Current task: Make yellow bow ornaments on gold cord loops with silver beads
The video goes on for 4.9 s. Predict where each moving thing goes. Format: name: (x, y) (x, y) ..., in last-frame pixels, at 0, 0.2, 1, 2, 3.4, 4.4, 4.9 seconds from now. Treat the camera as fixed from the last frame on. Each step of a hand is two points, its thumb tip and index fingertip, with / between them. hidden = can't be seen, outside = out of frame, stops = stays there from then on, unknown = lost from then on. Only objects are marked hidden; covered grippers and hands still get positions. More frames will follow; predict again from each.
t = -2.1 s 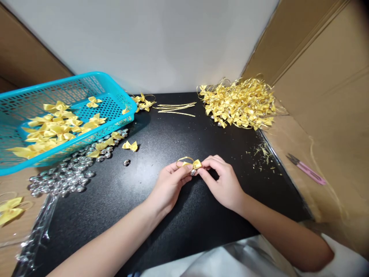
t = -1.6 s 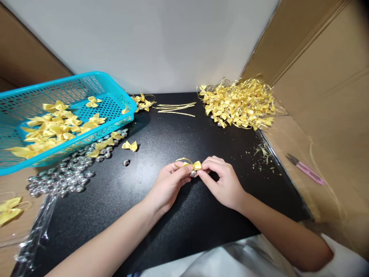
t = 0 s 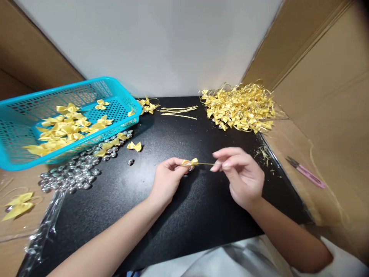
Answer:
yellow bow with gold cord and silver bead: (190, 163) (191, 163) (193, 164) (195, 164) (196, 166) stops
left hand: (194, 165)/(189, 168) (193, 165)/(189, 166) (193, 165)/(190, 167) (197, 169)/(192, 166) (199, 171)/(194, 171) stops
right hand: (222, 165)/(221, 169) (211, 166)/(212, 167) (210, 174)/(211, 178) (201, 172)/(201, 174) (203, 171)/(200, 176) (203, 171)/(202, 176) (200, 171)/(200, 175)

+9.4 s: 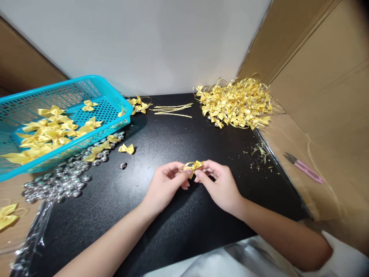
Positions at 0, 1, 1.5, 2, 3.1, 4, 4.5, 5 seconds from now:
yellow bow with gold cord and silver bead: (194, 168) (192, 167) (192, 170) (193, 170) (188, 164) (190, 167) (193, 170) (192, 175)
left hand: (193, 170)/(190, 176) (192, 169)/(190, 175) (194, 172)/(192, 176) (192, 176)/(192, 177) (188, 165)/(185, 171) (188, 169)/(187, 176) (191, 171)/(187, 180) (188, 176)/(183, 183)
right hand: (195, 172)/(194, 175) (197, 169)/(196, 175) (196, 169)/(197, 176) (196, 169)/(192, 172) (204, 175)/(207, 172) (207, 172)/(210, 170) (203, 164)/(206, 162) (207, 167)/(211, 166)

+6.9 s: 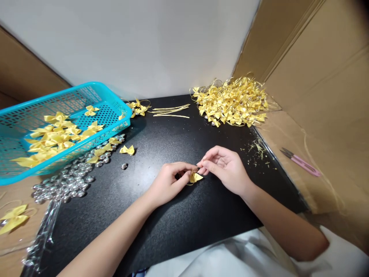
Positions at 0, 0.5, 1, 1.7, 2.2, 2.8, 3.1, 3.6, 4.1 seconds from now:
yellow bow with gold cord and silver bead: (195, 177) (196, 176) (194, 175) (194, 178) (195, 178) (194, 176) (192, 179) (182, 169) (188, 176)
left hand: (192, 173)/(200, 173) (195, 177)/(198, 177) (194, 174)/(195, 173) (191, 177)/(196, 176) (197, 178)/(197, 180) (200, 179)/(199, 176) (199, 176)/(197, 181) (191, 170)/(189, 165) (200, 178)/(202, 179)
right hand: (200, 163)/(204, 162) (198, 168)/(203, 166) (198, 171)/(203, 169) (200, 163)/(205, 163) (198, 172)/(203, 170) (198, 171)/(203, 168) (196, 167)/(200, 166) (197, 167)/(197, 170) (195, 173)/(194, 177)

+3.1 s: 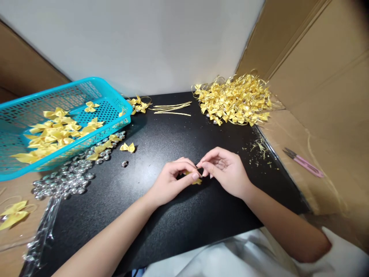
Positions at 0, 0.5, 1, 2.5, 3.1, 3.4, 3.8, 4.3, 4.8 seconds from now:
yellow bow with gold cord and silver bead: (194, 178) (183, 168) (189, 175) (189, 171) (191, 171) (192, 168) (191, 164) stops
left hand: (200, 175)/(198, 181) (192, 169)/(190, 164) (201, 178)/(204, 178) (194, 167)/(197, 172) (191, 166)/(194, 170) (192, 166)/(194, 171) (190, 165)/(192, 167) (189, 166)/(192, 165) (188, 164)/(189, 166)
right hand: (198, 166)/(202, 165) (198, 166)/(198, 170) (196, 172)/(195, 176) (193, 168)/(198, 169) (196, 166)/(200, 167) (193, 168)/(193, 167) stops

